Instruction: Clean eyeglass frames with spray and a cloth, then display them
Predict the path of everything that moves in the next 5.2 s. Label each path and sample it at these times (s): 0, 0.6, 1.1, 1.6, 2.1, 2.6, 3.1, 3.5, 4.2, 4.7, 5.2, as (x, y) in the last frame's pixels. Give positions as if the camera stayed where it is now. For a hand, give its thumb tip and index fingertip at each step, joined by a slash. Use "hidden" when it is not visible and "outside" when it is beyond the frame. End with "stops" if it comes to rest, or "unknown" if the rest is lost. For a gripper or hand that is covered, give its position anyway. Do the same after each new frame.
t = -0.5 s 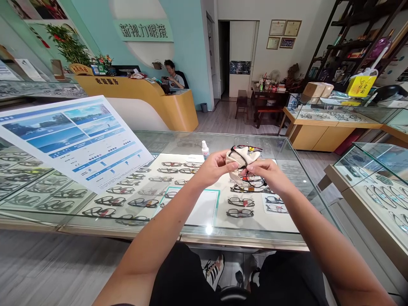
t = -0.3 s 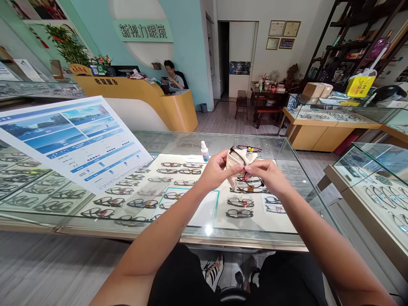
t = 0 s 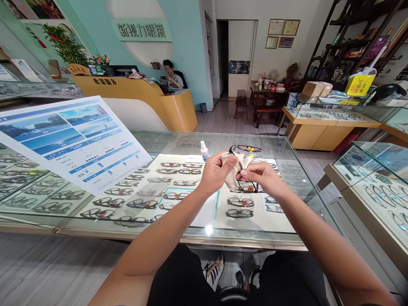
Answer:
black-framed eyeglasses: (240, 170) (240, 170) (242, 164) (238, 167) (251, 155) (246, 157) (248, 156) (250, 156) (248, 158) (247, 155) (246, 154)
beige cleaning cloth: (233, 168) (232, 167) (236, 161) (231, 166) (239, 179) (240, 179) (242, 171) (240, 172) (239, 177) (238, 174) (240, 172)
left hand: (238, 157)/(230, 167) (241, 158)/(233, 163) (240, 161)/(237, 159) (229, 148)/(232, 160) (244, 161)/(239, 179) (249, 167)/(241, 178) (252, 179)/(248, 167) (253, 173)/(248, 164) (243, 161)/(239, 174) (248, 169)/(248, 173) (247, 166)/(244, 164)
right hand: (240, 172)/(237, 180) (238, 170)/(236, 178) (244, 163)/(240, 172) (237, 169)/(234, 178) (254, 155)/(246, 160) (247, 159)/(241, 170) (248, 157)/(246, 170) (249, 157)/(249, 172) (246, 160)/(247, 177) (248, 156)/(244, 167) (246, 155)/(248, 173)

